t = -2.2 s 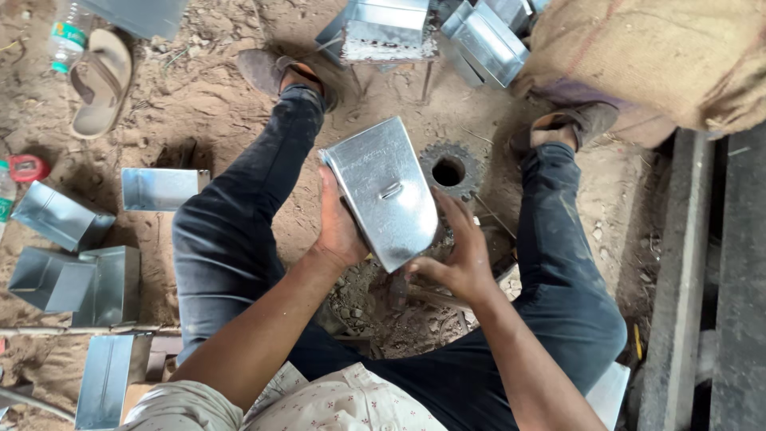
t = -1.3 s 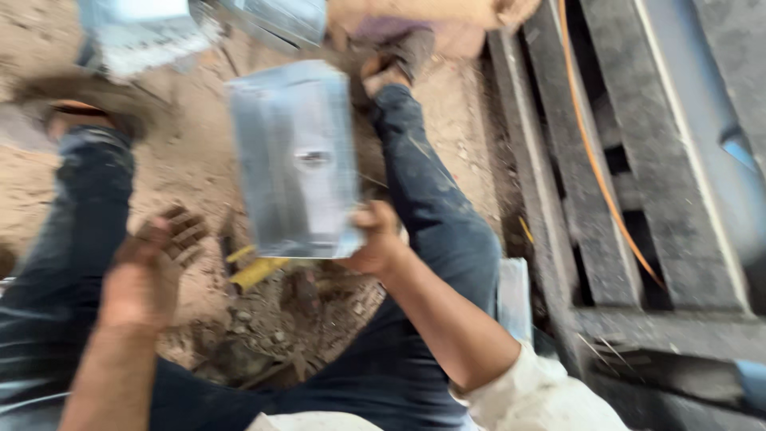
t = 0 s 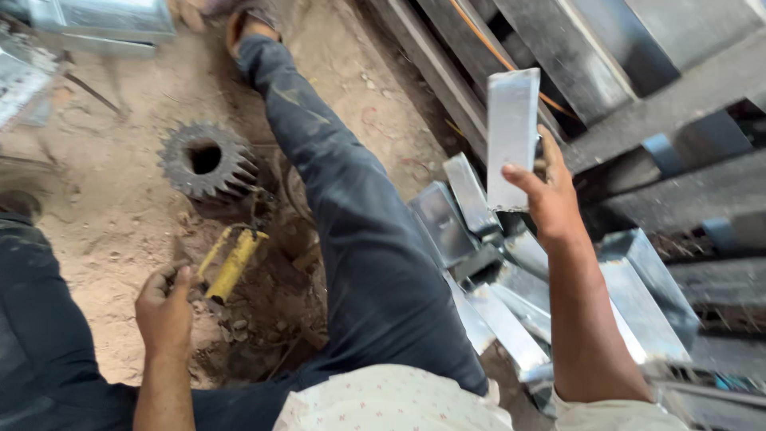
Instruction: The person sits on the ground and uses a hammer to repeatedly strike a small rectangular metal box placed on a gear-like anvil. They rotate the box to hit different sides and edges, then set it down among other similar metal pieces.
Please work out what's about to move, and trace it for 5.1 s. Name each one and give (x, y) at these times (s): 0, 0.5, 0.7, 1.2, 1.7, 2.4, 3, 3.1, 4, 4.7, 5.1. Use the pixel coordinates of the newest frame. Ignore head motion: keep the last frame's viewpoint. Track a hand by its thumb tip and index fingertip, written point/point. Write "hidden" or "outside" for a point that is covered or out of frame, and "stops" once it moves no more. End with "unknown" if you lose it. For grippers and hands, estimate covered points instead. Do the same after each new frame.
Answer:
shiny metal box with a loop handle: (513, 140) (481, 185) (447, 167) stops
left hand: (189, 270)/(190, 264) (194, 274)/(194, 267) (192, 274)/(190, 268) (193, 281)/(190, 278) (178, 276)/(187, 271) (173, 271)/(170, 271) (96, 301)/(100, 292) (68, 316)/(74, 307) (69, 430)/outside (110, 422)/(97, 430) outside
right hand: (507, 171)/(530, 132) (482, 208)/(518, 161) (479, 205)/(512, 160) (431, 172)/(451, 122) unknown

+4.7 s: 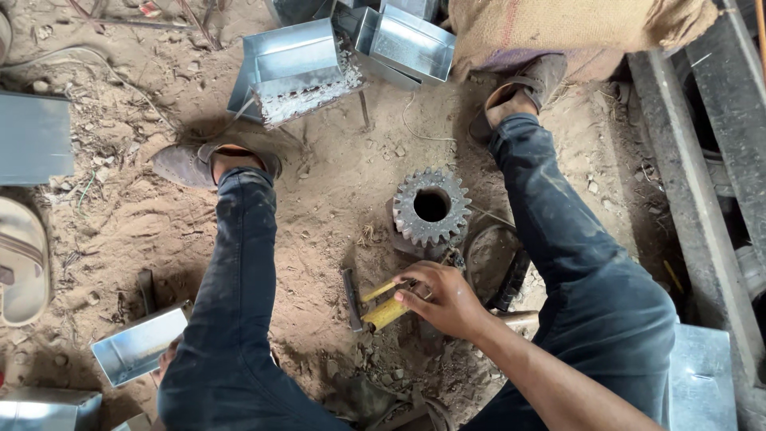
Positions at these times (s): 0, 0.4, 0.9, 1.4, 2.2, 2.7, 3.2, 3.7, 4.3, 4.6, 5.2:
open rectangular sheet-metal box: (141, 345) (128, 344) (15, 355) (224, 255) (313, 284) (315, 294) stops
left hand: (209, 342)/(196, 340) (146, 352)/(139, 355) outside (169, 281)/(169, 291) (283, 278)/(291, 271) (288, 285)/(299, 282) stops
right hand: (396, 297)/(397, 279) (398, 295)/(400, 277) (398, 297)/(399, 275) (409, 295)/(408, 276) (388, 300)/(391, 276) (389, 302)/(394, 281) (386, 304)/(391, 282) (387, 303)/(391, 284) (385, 305)/(390, 284) (389, 307)/(387, 287) (402, 330)/(399, 288)

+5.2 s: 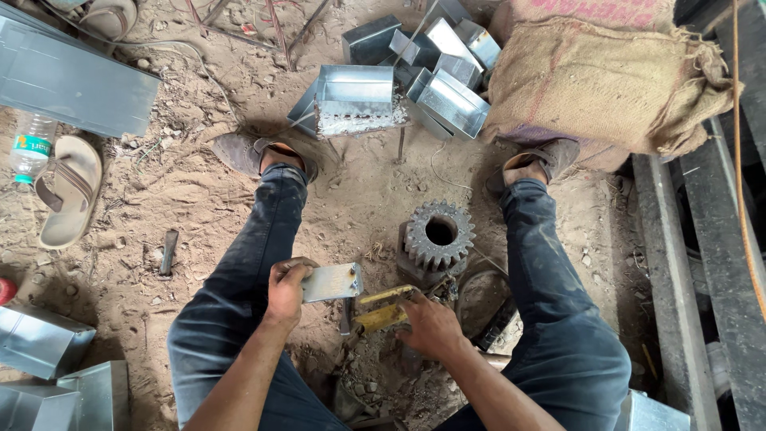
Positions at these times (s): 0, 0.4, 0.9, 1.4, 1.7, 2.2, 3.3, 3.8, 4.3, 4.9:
wooden-handled hammer with a reddish head: (488, 359) (488, 359) (488, 359) (488, 359) (488, 359) (455, 357) (454, 352) (418, 310) (674, 225) (499, 230)
left hand: (308, 271)/(319, 271) (309, 271)/(319, 272) (308, 270)/(318, 269) (306, 269)/(315, 267) (305, 270)/(315, 267) (304, 268)/(314, 265) (299, 262)/(309, 262) (291, 263)/(300, 262) (295, 259)/(304, 258) (298, 261)/(304, 257)
right hand: (397, 339)/(402, 302) (400, 339)/(398, 304) (411, 317)/(404, 304) (398, 327)/(394, 299) (396, 331)/(391, 300) (438, 351)/(443, 349) (433, 357)/(433, 345) (430, 331)/(433, 318) (652, 218)/(639, 214) (472, 236)/(480, 236)

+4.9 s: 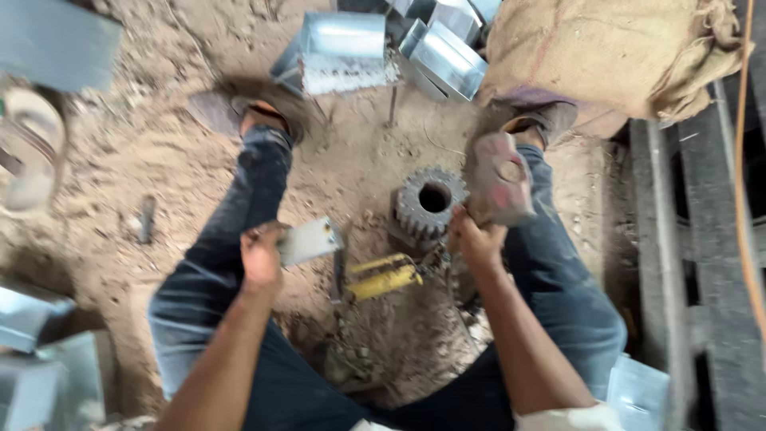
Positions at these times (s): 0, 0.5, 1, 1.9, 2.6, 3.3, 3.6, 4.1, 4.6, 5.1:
open rectangular sheet-metal box: (309, 242) (310, 245) (309, 244) (312, 241) (311, 238) (332, 278) (351, 293) (410, 207) (436, 192) (437, 192)
wooden-handled hammer with a reddish head: (488, 198) (567, 206) (526, 207) (521, 173) (509, 216) (466, 229) (465, 234) (495, 238) (496, 241) (578, 223)
left hand: (280, 232)/(287, 228) (281, 232)/(290, 232) (280, 233)/(290, 231) (283, 233)/(293, 230) (281, 230)/(290, 228) (291, 261)/(301, 259) (313, 264)/(323, 264) (394, 166)/(394, 176) (446, 152)/(427, 151) (449, 146)/(436, 145)
right hand: (461, 205)/(469, 205) (514, 203)/(518, 215) (483, 208)/(489, 211) (485, 159)/(479, 170) (475, 240)/(476, 245) (446, 243)/(454, 252) (445, 244)/(455, 255) (464, 256)/(474, 263) (472, 263)/(481, 271) (544, 264)/(540, 270)

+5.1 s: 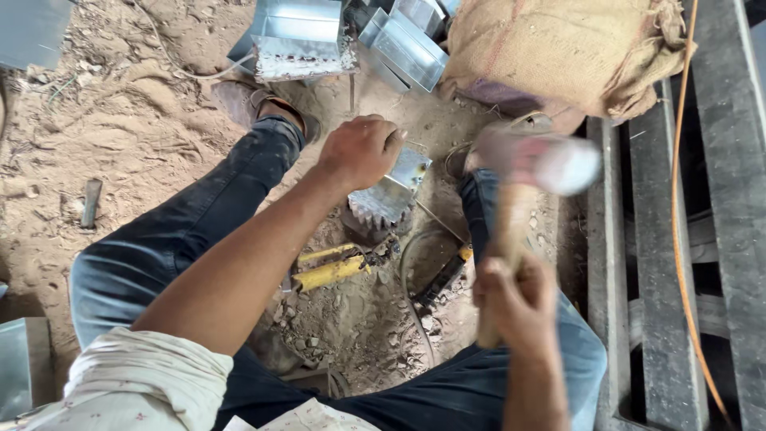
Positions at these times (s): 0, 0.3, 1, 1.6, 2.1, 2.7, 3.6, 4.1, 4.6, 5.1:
wooden-handled hammer with a reddish head: (515, 215) (505, 215) (470, 209) (486, 182) (457, 211) (457, 223) (456, 222) (511, 184) (470, 201) (458, 228)
left hand: (402, 136)/(391, 135) (400, 135)/(387, 138) (401, 130)/(390, 137) (400, 132)/(390, 139) (396, 131)/(388, 142) (391, 129)/(382, 133) (403, 134)/(389, 144) (403, 134)/(388, 143) (405, 135)/(392, 140) (419, 139)/(407, 119)
right hand: (485, 257)/(482, 263) (481, 241)/(478, 256) (461, 223)/(460, 244) (477, 205)/(471, 222) (445, 217)/(443, 233) (438, 227)/(441, 239) (436, 228)/(441, 239) (502, 207)/(477, 211) (460, 206)/(449, 219) (447, 218)/(444, 229)

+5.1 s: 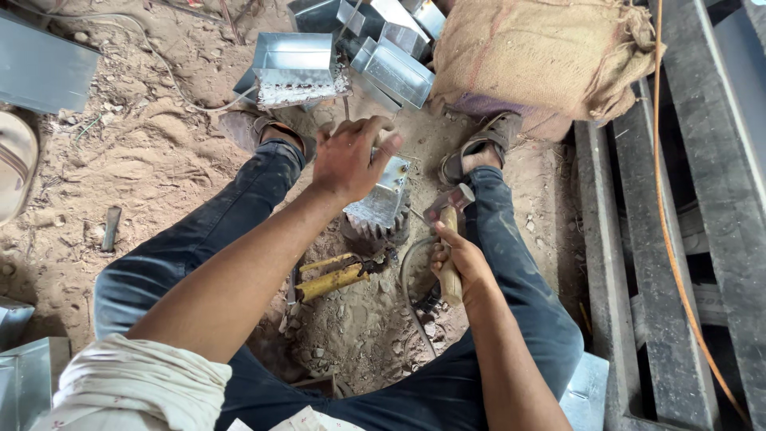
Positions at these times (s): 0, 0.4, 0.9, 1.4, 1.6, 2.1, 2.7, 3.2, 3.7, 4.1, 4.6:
open rectangular sheet-metal box: (378, 189) (370, 194) (358, 154) (358, 161) (359, 164) (360, 159) (359, 161) (357, 162) (355, 165) stops
wooden-handled hammer with a reddish head: (449, 233) (450, 232) (442, 231) (443, 230) (443, 232) (446, 228) (448, 218) (441, 223) (425, 221) (428, 218) (433, 217)
left hand: (401, 150)/(391, 133) (383, 208)/(386, 161) (384, 189)/(373, 187) (389, 206)/(384, 198) (390, 204)/(385, 197) (390, 203)/(386, 197) (392, 203)/(388, 202) (388, 209)/(389, 205) stops
right hand: (438, 225)/(436, 236) (439, 225)/(438, 238) (429, 228)/(433, 240) (426, 231)/(431, 243) (426, 228)/(433, 241) (427, 225)/(435, 236) (422, 230)/(437, 229) (433, 221)/(430, 238) (421, 222)/(417, 242) (427, 217)/(422, 233) (430, 214)/(424, 236)

